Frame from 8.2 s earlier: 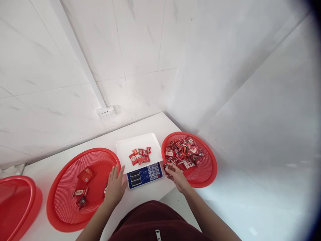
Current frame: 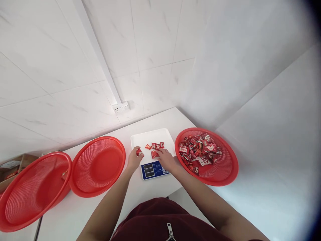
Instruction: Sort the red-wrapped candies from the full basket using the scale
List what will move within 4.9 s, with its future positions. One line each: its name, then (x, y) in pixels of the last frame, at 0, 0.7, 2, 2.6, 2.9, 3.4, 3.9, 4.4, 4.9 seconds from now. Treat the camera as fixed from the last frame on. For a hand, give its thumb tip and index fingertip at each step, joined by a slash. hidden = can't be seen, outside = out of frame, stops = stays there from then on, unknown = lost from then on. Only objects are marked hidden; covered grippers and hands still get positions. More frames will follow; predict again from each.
bunch of red-wrapped candies: (153, 149) (147, 154) (159, 150) (152, 167) (156, 172) (139, 161) (109, 163) stops
left hand: (140, 154)/(139, 148) (144, 152)/(142, 148) (146, 149)/(148, 148) (156, 161)/(160, 163) (156, 162)/(159, 164) (139, 152)/(139, 154) (108, 157)/(103, 158) (141, 156)/(137, 151) (142, 161)/(141, 158)
right hand: (159, 158)/(155, 151) (147, 160)/(144, 153) (159, 141)/(158, 145) (149, 166)/(149, 166) (149, 174)/(150, 165) (167, 163)/(164, 155) (187, 166)/(188, 156) (197, 168)/(192, 161) (199, 168)/(197, 161)

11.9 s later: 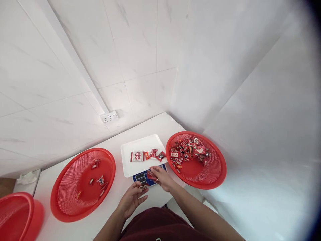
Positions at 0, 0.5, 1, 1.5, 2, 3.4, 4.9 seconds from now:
red candy packet with white picture: (143, 188) (145, 183) (142, 164) stops
red candy packet with white picture: (152, 176) (149, 189) (145, 184) (145, 153) (143, 143) stops
red candy packet with white picture: hidden (147, 195) (140, 193) (141, 194) (147, 194) (163, 197) (164, 204)
left hand: (143, 189)/(140, 184) (149, 185)/(147, 182) (142, 184)/(139, 184) (142, 188)/(139, 185) (152, 198)/(148, 185) (163, 191)/(161, 195) (145, 165)/(142, 150)
right hand: (150, 168)/(150, 169) (145, 176)/(145, 175) (144, 172)/(144, 171) (147, 169)/(148, 160) (149, 195)/(147, 191) (162, 194)/(166, 198) (164, 203)/(169, 210)

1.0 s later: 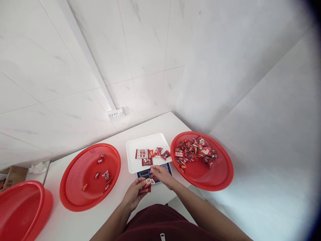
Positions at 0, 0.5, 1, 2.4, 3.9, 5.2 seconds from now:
red candy packet with white picture: (149, 181) (150, 151) (148, 141) stops
red candy packet with white picture: (145, 189) (146, 190) (152, 190) (168, 195) (168, 202) (166, 196)
left hand: (147, 181)/(144, 180) (147, 184)/(144, 181) (157, 195)/(153, 182) (168, 189)/(166, 193) (150, 163)/(147, 148) (149, 158)/(146, 146)
right hand: (150, 170)/(149, 168) (153, 166)/(153, 158) (154, 192)/(152, 188) (167, 192)/(171, 196) (169, 200)/(173, 208) (166, 194)/(171, 201)

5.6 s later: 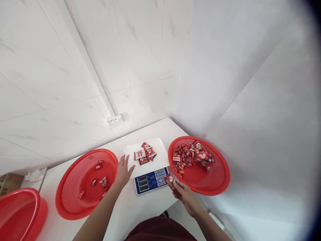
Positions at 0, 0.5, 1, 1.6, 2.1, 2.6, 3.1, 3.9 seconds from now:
red candy packet with white picture: (170, 181) (177, 177) (175, 177) (173, 180) (172, 175) (160, 172) (150, 179) (160, 173)
red plastic mesh basket: hidden hidden hidden hidden (28, 221) (64, 192) (89, 172) (95, 170)
left hand: (133, 165)/(128, 156) (113, 185)/(112, 179) (111, 183)/(111, 177) (113, 190)/(116, 180) (89, 204)/(81, 197) unknown
right hand: (173, 182)/(172, 185) (179, 177)/(180, 179) (177, 178)/(177, 180) (174, 179)/(176, 181) (173, 178)/(174, 180) (161, 172)/(163, 176) (151, 179)/(153, 183) (162, 172)/(163, 178)

